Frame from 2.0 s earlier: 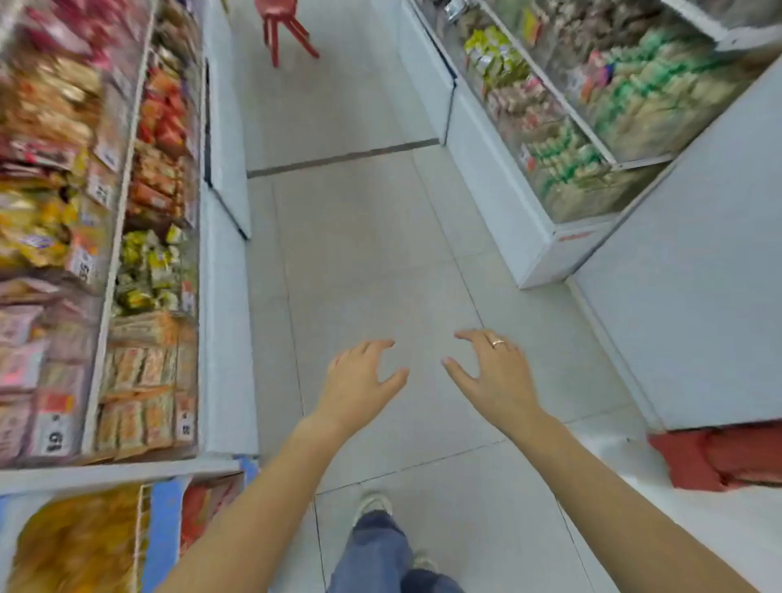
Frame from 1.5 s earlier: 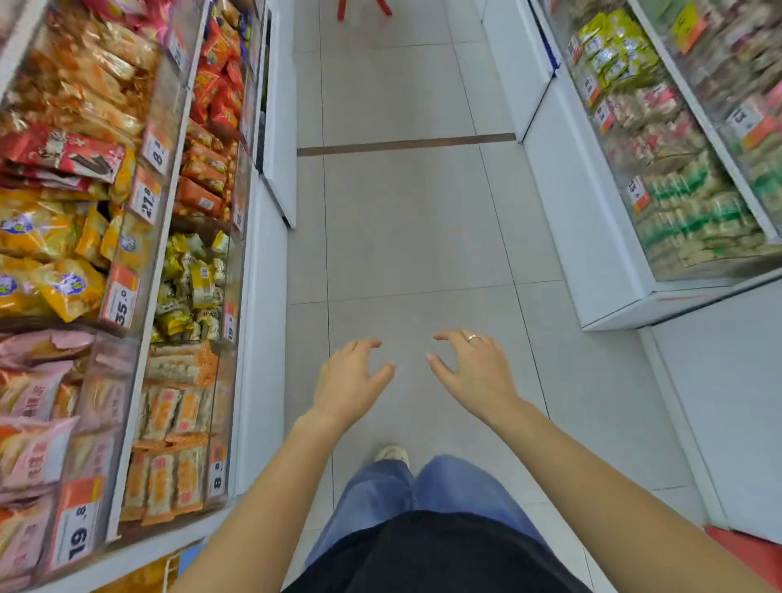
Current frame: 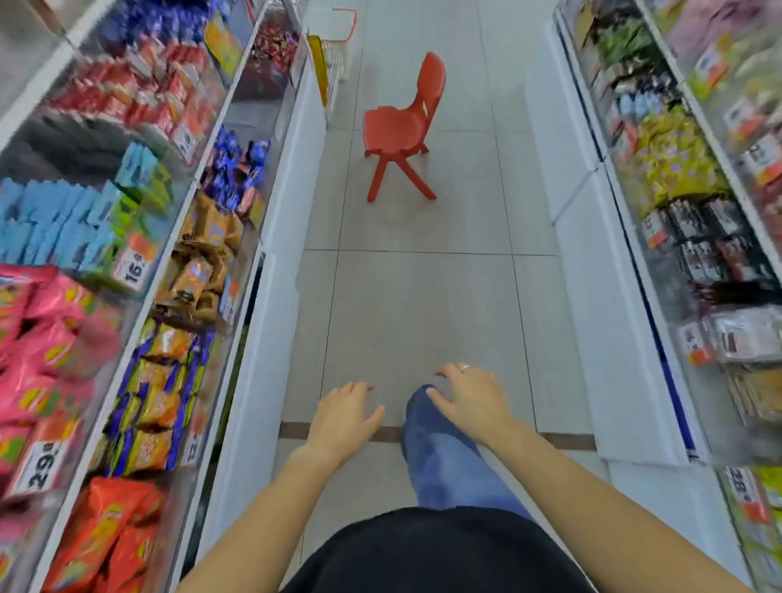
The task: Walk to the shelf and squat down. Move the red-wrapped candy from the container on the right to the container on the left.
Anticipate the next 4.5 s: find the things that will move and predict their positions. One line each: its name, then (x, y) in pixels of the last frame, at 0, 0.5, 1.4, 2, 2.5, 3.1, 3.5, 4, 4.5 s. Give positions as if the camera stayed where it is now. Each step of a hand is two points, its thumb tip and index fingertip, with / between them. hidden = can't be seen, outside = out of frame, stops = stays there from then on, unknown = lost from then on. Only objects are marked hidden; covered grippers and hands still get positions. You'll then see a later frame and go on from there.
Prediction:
clear bin of mixed red and blue candies: (272, 55) (272, 55) (272, 55) (272, 55) (272, 55) (272, 55) (272, 55) (276, 49) (289, 44)
left hand: (382, 402)/(372, 381) (370, 187)/(362, 186) (305, 40)/(300, 48) (273, 33)/(271, 44) (275, 21)/(275, 33) (299, 58)/(298, 68) (299, 73)/(292, 74) (290, 73)/(283, 69) (304, 63)/(297, 59)
right hand: (429, 384)/(437, 369) (410, 177)/(414, 177) (340, 20)/(343, 28) outside/(302, 3) outside (302, 51)/(303, 57) (301, 56)/(298, 56) (297, 56)/(295, 55) (310, 53)/(308, 50)

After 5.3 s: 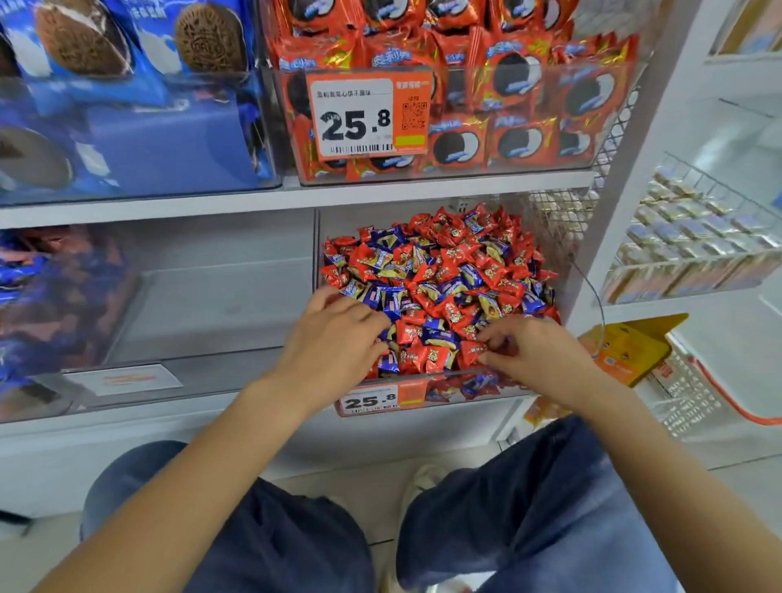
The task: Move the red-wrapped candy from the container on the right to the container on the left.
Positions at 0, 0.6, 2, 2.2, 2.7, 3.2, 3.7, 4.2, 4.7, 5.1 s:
handful of red-wrapped candies: hidden (363, 310) (381, 285) (377, 300) (387, 335) (426, 344) (409, 281) (218, 296) (247, 323) (247, 323)
handful of red-wrapped candies: hidden (485, 315) (486, 294) (486, 303) (487, 344) (477, 342) (501, 300) (271, 279) (269, 299) (269, 299)
left hand: (392, 341)/(389, 318) (377, 309)/(380, 298) (392, 282)/(401, 253) (391, 293)/(389, 278) (408, 339)/(394, 307) (442, 359)/(420, 330) (431, 293)/(419, 287) (232, 292)/(226, 315) (217, 288)/(231, 289) (370, 341)/(388, 328)
right hand: (477, 351)/(475, 332) (474, 316)/(469, 317) (474, 295)/(461, 290) (458, 308)/(463, 308) (459, 353)/(452, 319) (465, 339)/(454, 315) (470, 292)/(463, 293) (241, 277)/(257, 287) (310, 263)/(307, 267) (437, 317)/(429, 312)

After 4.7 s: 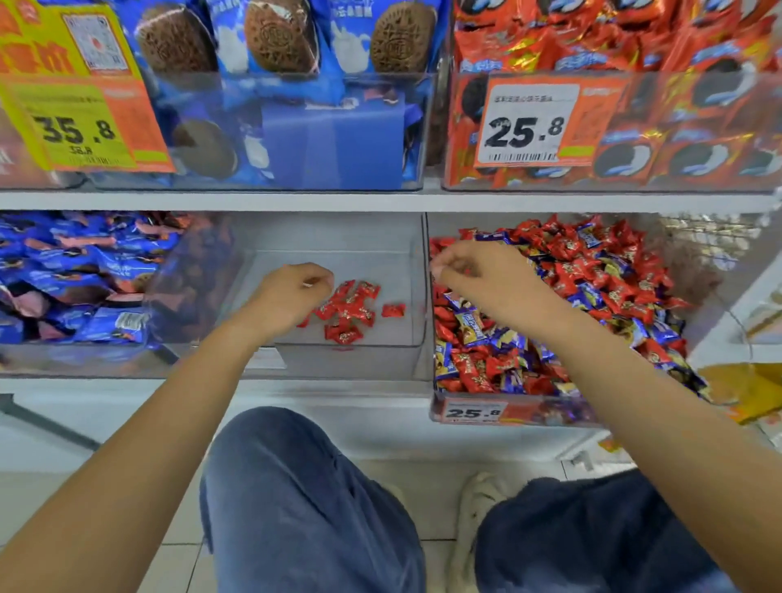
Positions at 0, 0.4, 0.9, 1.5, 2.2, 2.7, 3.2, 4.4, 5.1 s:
handful of red-wrapped candies: hidden hidden hidden (490, 283) (548, 280) (554, 294) (509, 272) (516, 283) (556, 304)
handful of red-wrapped candies: hidden hidden (537, 323) (596, 320) (624, 304) (625, 312) (582, 297) (599, 285) (581, 287)
left hand: (331, 280)/(342, 282) (489, 356)/(506, 344) (485, 323)/(470, 331) (506, 277)/(508, 285) (589, 276)/(574, 240) (588, 295)/(569, 275) (543, 262)/(528, 278) (541, 286)/(539, 274) (578, 297)/(558, 281)
right hand: (435, 268)/(428, 271) (558, 338)/(547, 331) (542, 328)/(518, 314) (573, 321)/(569, 305) (615, 301)/(626, 292) (604, 311)/(604, 262) (580, 299)/(580, 264) (588, 276)/(578, 257) (589, 284)/(575, 278)

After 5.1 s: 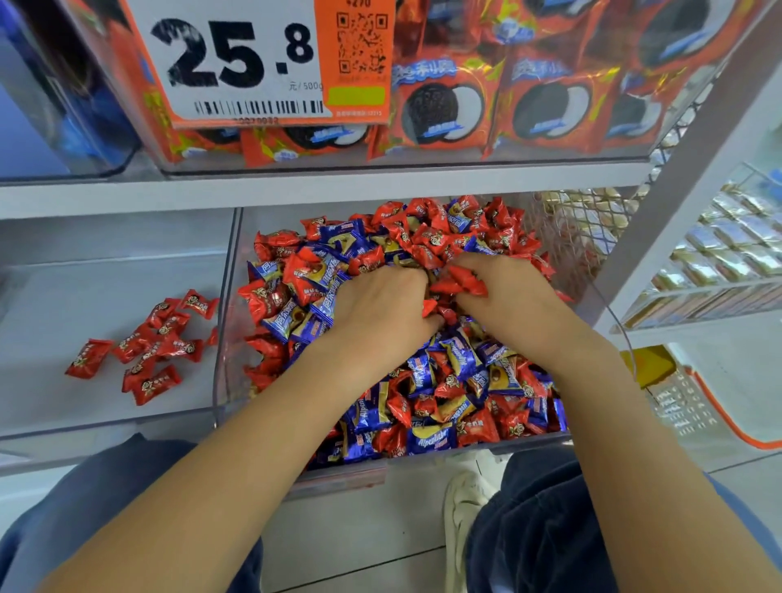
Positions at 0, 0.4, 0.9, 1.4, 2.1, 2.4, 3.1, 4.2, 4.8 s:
handful of red-wrapped candies: (431, 307) (381, 282) (234, 288) (81, 355) (129, 364) stops
handful of red-wrapped candies: (461, 282) (469, 264) (339, 266) (156, 324) (171, 342) stops
handful of red-wrapped candies: hidden hidden hidden hidden hidden hidden (328, 323) (394, 298) (362, 283)
handful of red-wrapped candies: hidden hidden hidden hidden hidden hidden (485, 325) (501, 321) (496, 310)
left hand: (447, 303)/(425, 282) (397, 288)/(398, 254) (246, 305)/(240, 269) (65, 279)/(82, 315) (280, 266)/(292, 253) (368, 249)/(324, 213) (378, 335)/(395, 312) (410, 294)/(409, 288) (401, 269)/(362, 306)
right hand: (459, 286)/(444, 278) (442, 277)/(437, 273) (278, 290)/(266, 284) (113, 351)/(107, 285) (426, 292)/(413, 290) (441, 262)/(465, 216) (438, 340)/(417, 288) (480, 336)/(462, 290) (458, 299)/(472, 304)

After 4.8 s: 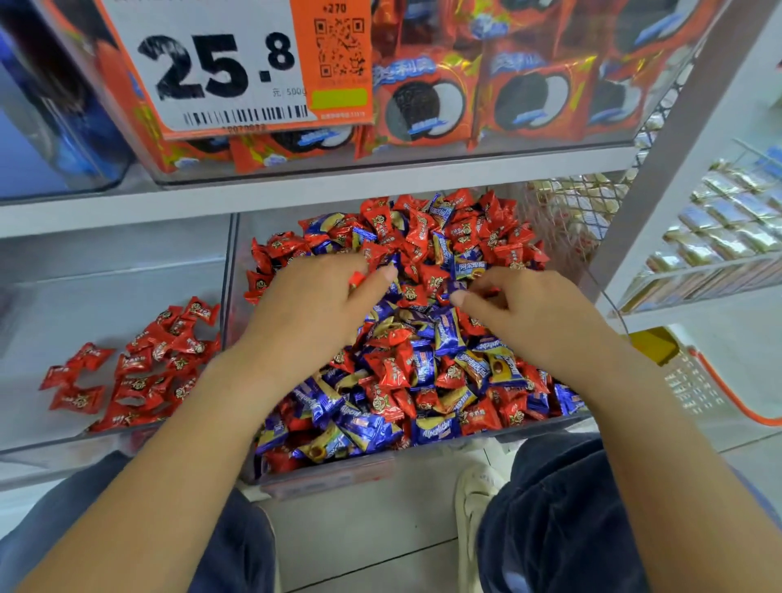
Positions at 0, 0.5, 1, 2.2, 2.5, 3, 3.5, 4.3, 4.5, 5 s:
handful of red-wrapped candies: (358, 280) (375, 367) (361, 327) (407, 351) (392, 335) (350, 304) (391, 353) (28, 345) (33, 375) (93, 379)
handful of red-wrapped candies: (491, 300) (475, 325) (474, 335) (478, 310) (490, 295) (494, 320) (480, 315) (147, 302) (156, 349) (156, 349)
blue and gold wrapped candy: hidden hidden hidden hidden hidden hidden hidden (176, 367) (96, 411) (166, 363)
left hand: (395, 264)/(359, 303) (418, 408)/(439, 324) (394, 319)/(367, 314) (403, 340)/(413, 305) (400, 319)/(410, 322) (372, 287)/(369, 300) (414, 363)/(408, 316) (104, 328)/(62, 361) (67, 304)/(70, 342) (182, 379)/(148, 375)
right hand: (453, 291)/(468, 296) (442, 346)/(450, 304) (430, 355)/(462, 347) (456, 311)/(445, 293) (458, 301)/(466, 294) (468, 339)/(454, 318) (455, 321)/(453, 308) (91, 336)/(114, 318) (89, 355)/(92, 313) (300, 315)/(275, 313)

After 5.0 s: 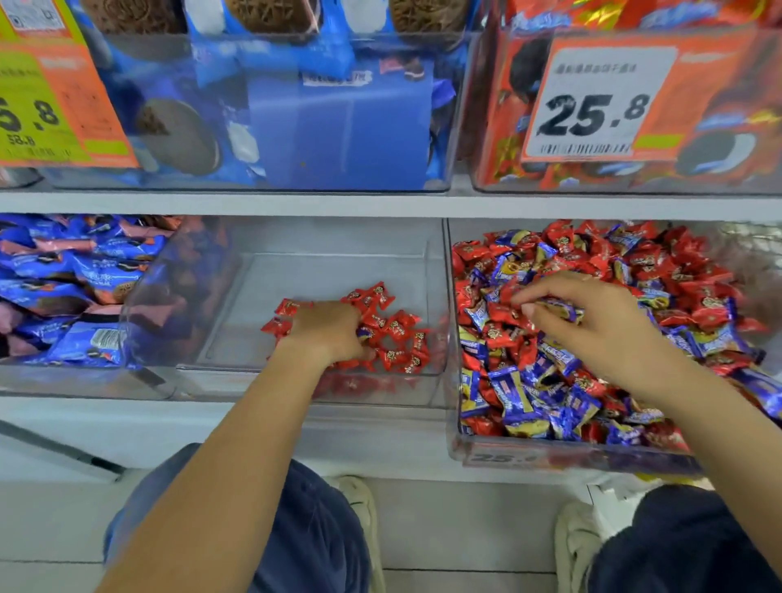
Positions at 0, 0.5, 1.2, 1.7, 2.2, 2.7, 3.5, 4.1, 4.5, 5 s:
blue and gold wrapped candy: (363, 333) (511, 246) (468, 237) stops
handful of red-wrapped candies: hidden hidden hidden (531, 301) (500, 337) (525, 309) (311, 283) (366, 335) stops
handful of red-wrapped candies: hidden hidden hidden (632, 328) (649, 356) (579, 380) (383, 295) (406, 329) stops
left hand: (372, 348)/(347, 339) (524, 259)/(535, 231) (554, 330)/(534, 282) (541, 314)/(546, 306) (518, 338)/(524, 309) (553, 321)/(561, 302) (346, 281)/(337, 271) (414, 276)/(423, 269) (553, 366)/(557, 355) (551, 347)/(582, 329)
right hand: (521, 309)/(505, 304) (641, 306)/(626, 302) (588, 383)/(571, 333) (607, 345)/(609, 330) (605, 364)/(591, 345) (573, 383)/(575, 369) (361, 303)/(354, 293) (578, 329)/(559, 325) (620, 353)/(603, 354) (697, 318)/(711, 290)

